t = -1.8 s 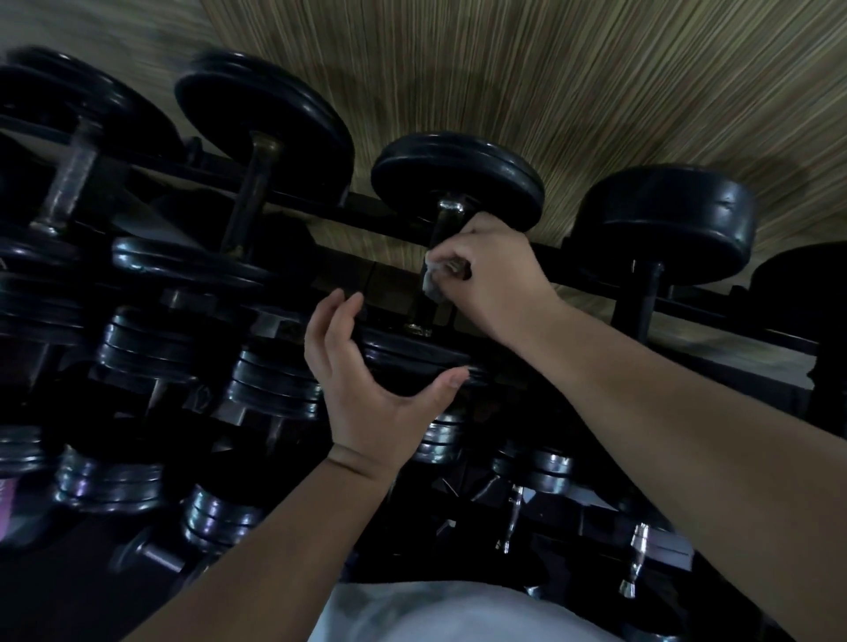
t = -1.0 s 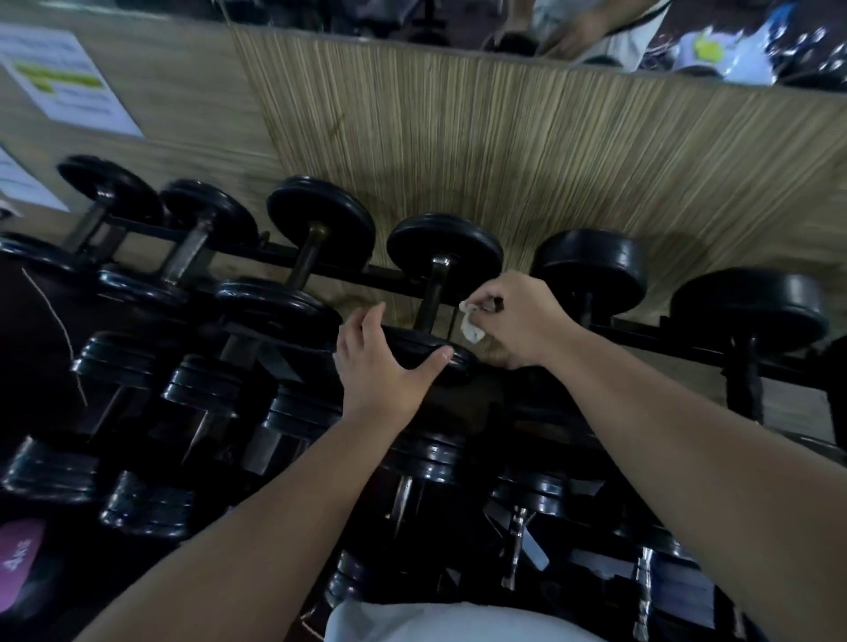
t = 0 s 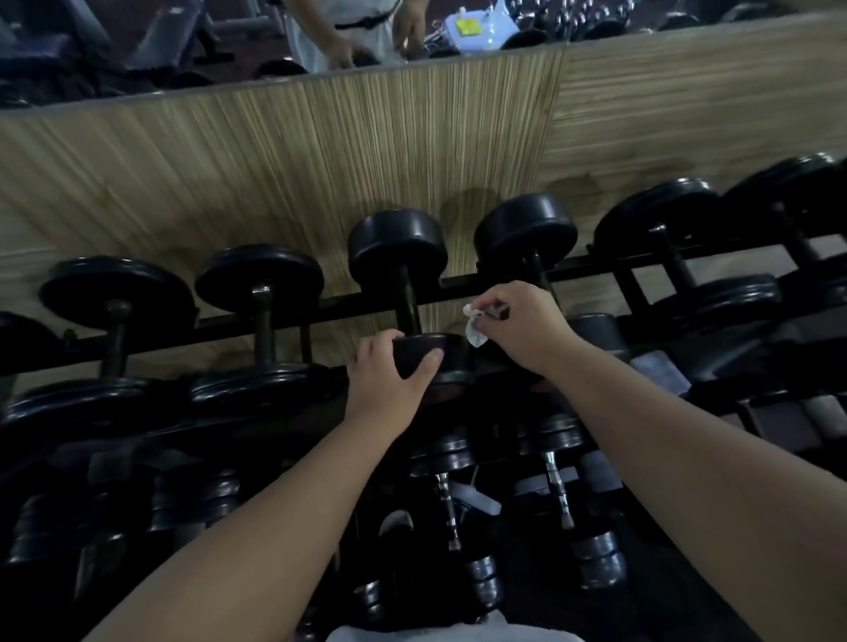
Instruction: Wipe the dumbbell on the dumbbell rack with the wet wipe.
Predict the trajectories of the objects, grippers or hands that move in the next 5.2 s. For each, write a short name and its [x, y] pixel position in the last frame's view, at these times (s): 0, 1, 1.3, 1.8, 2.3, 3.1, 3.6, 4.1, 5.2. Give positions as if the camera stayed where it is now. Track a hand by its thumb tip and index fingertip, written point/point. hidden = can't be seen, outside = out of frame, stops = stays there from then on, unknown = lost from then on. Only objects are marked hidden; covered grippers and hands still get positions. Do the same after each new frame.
crumpled white wet wipe: [475, 326] [406, 307] [401, 290] [394, 304] [390, 301] [394, 308] [403, 310] [412, 325] [543, 434]
left hand: [438, 350]/[406, 335] [414, 383]/[395, 336] [415, 383]/[395, 338] [416, 385]/[394, 338] [417, 386]/[392, 339] [417, 386]/[392, 340] [417, 383]/[394, 338] [417, 380]/[394, 340] [446, 478]/[443, 445]
right hand: [476, 317]/[473, 311] [407, 306]/[406, 299] [405, 283]/[400, 276] [400, 301]/[388, 290] [392, 296]/[378, 294] [403, 304]/[388, 305] [416, 309]/[407, 300] [420, 326]/[424, 321] [559, 435]/[561, 431]

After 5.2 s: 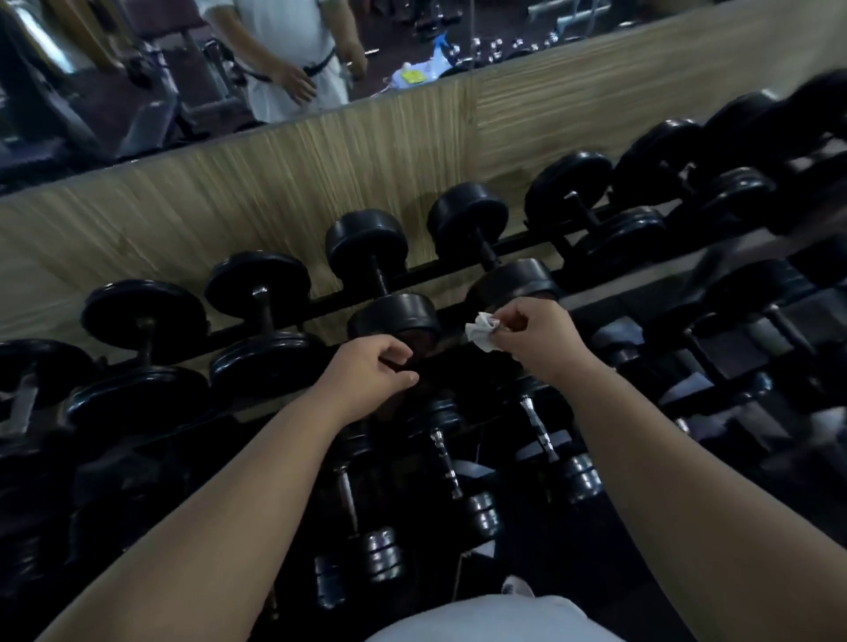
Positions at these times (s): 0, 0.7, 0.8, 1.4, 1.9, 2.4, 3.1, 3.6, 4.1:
crumpled white wet wipe: [482, 331] [597, 504] [617, 510] outside [783, 359] [611, 223] [539, 217] [501, 235] [473, 245]
left hand: [416, 375]/[411, 355] [457, 498]/[456, 469] [480, 502]/[478, 470] [708, 467]/[682, 434] [656, 352]/[634, 338] [523, 256]/[479, 270] [540, 255]/[464, 277] [536, 256]/[466, 271] [534, 258]/[465, 271]
right hand: [492, 329]/[494, 326] [613, 511]/[615, 498] [635, 517]/[639, 506] outside [800, 353]/[795, 350] [623, 218]/[616, 213] [541, 212]/[537, 205] [504, 225]/[502, 227] [487, 240]/[488, 244]

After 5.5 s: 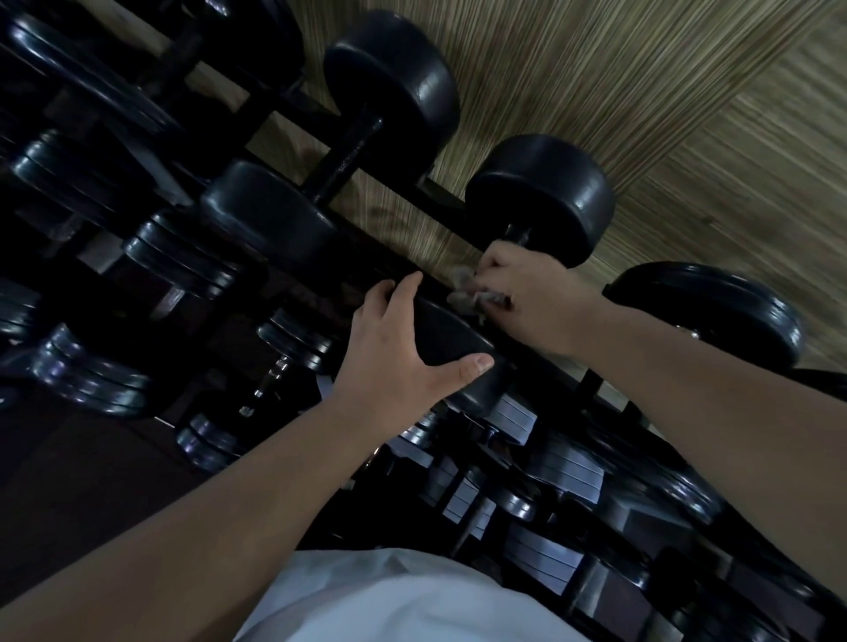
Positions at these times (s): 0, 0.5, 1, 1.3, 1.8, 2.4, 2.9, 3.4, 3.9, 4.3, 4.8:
crumpled white wet wipe: [467, 294] [476, 290] [508, 245] [503, 270] [498, 280] [495, 279] [495, 272] [483, 283] [489, 283] [480, 310] [629, 377]
left hand: [492, 358]/[418, 267] [491, 359]/[419, 266] [491, 360]/[423, 264] [489, 363]/[426, 265] [492, 363]/[423, 268] [489, 362]/[423, 269] [494, 361]/[421, 271] [489, 360]/[419, 268] [493, 361]/[419, 268] [487, 359]/[420, 269] [555, 393]/[501, 281]
right hand: [483, 306]/[468, 294] [487, 296]/[483, 288] [522, 235]/[518, 252] [513, 271]/[510, 271] [500, 283]/[502, 279] [506, 285]/[495, 284] [508, 281]/[495, 278] [489, 283]/[484, 284] [499, 287]/[501, 284] [495, 323]/[495, 320] [645, 382]/[648, 380]

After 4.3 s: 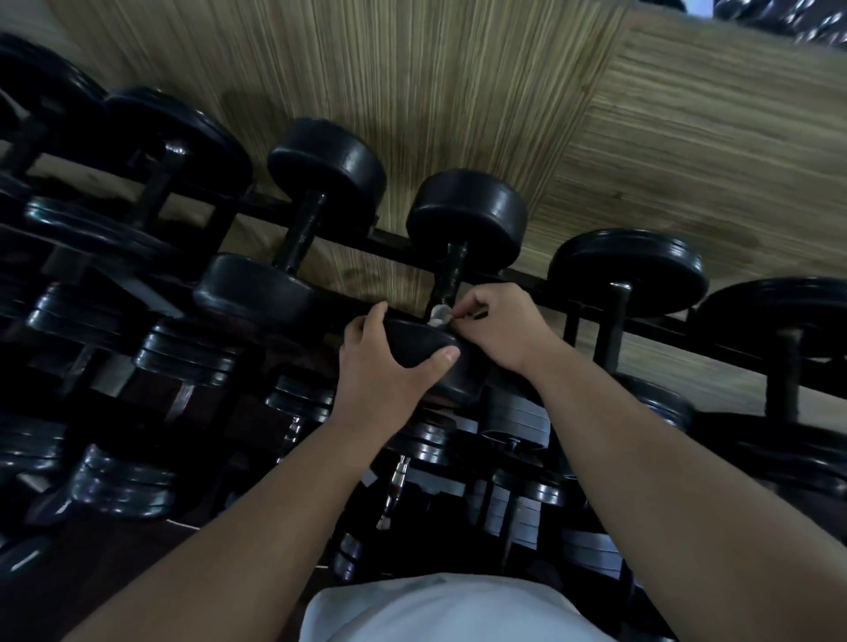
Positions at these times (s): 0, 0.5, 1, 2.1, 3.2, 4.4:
crumpled white wet wipe: [441, 316] [564, 327] [705, 383] [627, 302] [610, 305] [609, 338]
left hand: [453, 350]/[382, 298] [510, 358]/[442, 284] [640, 413]/[634, 370] [606, 399]/[621, 370] [599, 397]/[606, 366] [598, 397]/[597, 364]
right hand: [456, 323]/[455, 321] [578, 328]/[577, 325] [719, 387]/[723, 383] [638, 326]/[629, 310] [624, 318]/[610, 311] [612, 351]/[615, 338]

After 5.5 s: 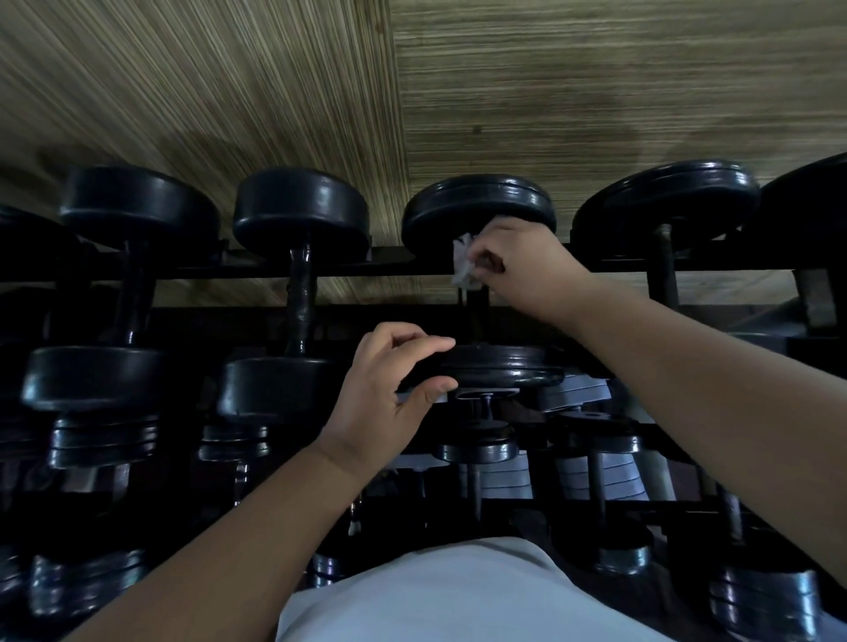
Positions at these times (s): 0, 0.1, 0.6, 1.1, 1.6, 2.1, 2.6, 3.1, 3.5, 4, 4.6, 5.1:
crumpled white wet wipe: [464, 262] [464, 261] [470, 311] [513, 310] [731, 552] outside outside outside outside [819, 313] [667, 241] [666, 287]
left hand: [448, 377]/[447, 338] [446, 376]/[446, 337] [448, 378]/[445, 339] [454, 395]/[449, 367] [578, 510]/[584, 473] outside outside outside [794, 425]/[754, 367] [716, 363]/[728, 330] [710, 359]/[726, 326] [721, 358]/[715, 324]
right hand: [480, 273]/[473, 265] [481, 275]/[474, 264] [484, 333]/[478, 322] [528, 316]/[541, 304] [743, 564]/[761, 566] outside outside outside outside [827, 308]/[843, 305] [686, 240]/[675, 236] [680, 310]/[669, 302]

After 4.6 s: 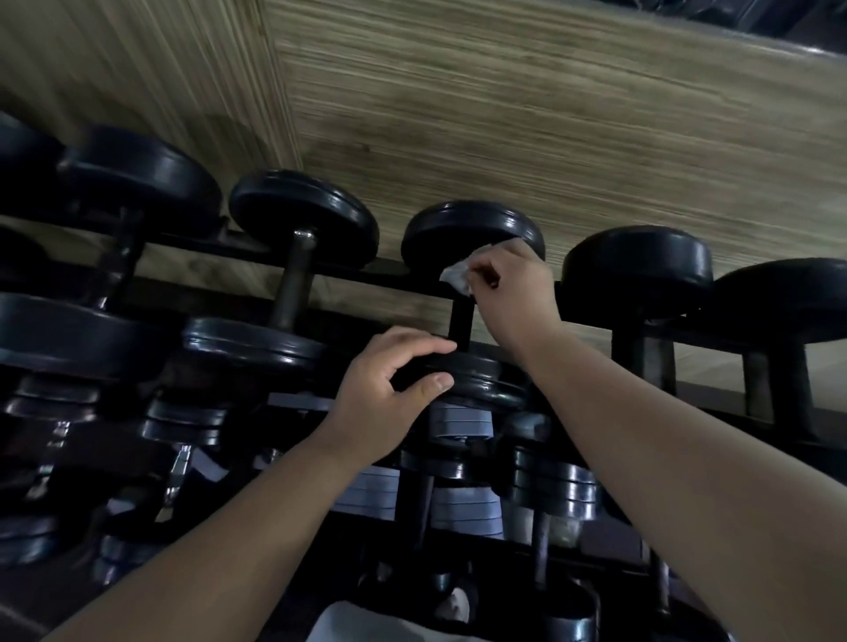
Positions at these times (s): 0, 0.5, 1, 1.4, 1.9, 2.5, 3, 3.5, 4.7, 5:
crumpled white wet wipe: [462, 271] [453, 312] [444, 314] [440, 319] [454, 312] [474, 281] [471, 290] [471, 295] [786, 416] [834, 466]
left hand: [445, 376]/[456, 346] [448, 375]/[452, 344] [447, 376]/[450, 345] [446, 376]/[448, 345] [447, 371]/[451, 341] [447, 375]/[453, 344] [452, 373]/[456, 344] [449, 374]/[458, 344] [681, 463]/[682, 421] [697, 468]/[695, 418]
right hand: [476, 273]/[469, 268] [460, 335]/[456, 327] [462, 323]/[446, 320] [457, 337]/[442, 337] [463, 326]/[460, 315] [481, 290]/[483, 283] [473, 292]/[482, 286] [473, 306]/[479, 300] [801, 422]/[802, 413] [844, 468]/outside

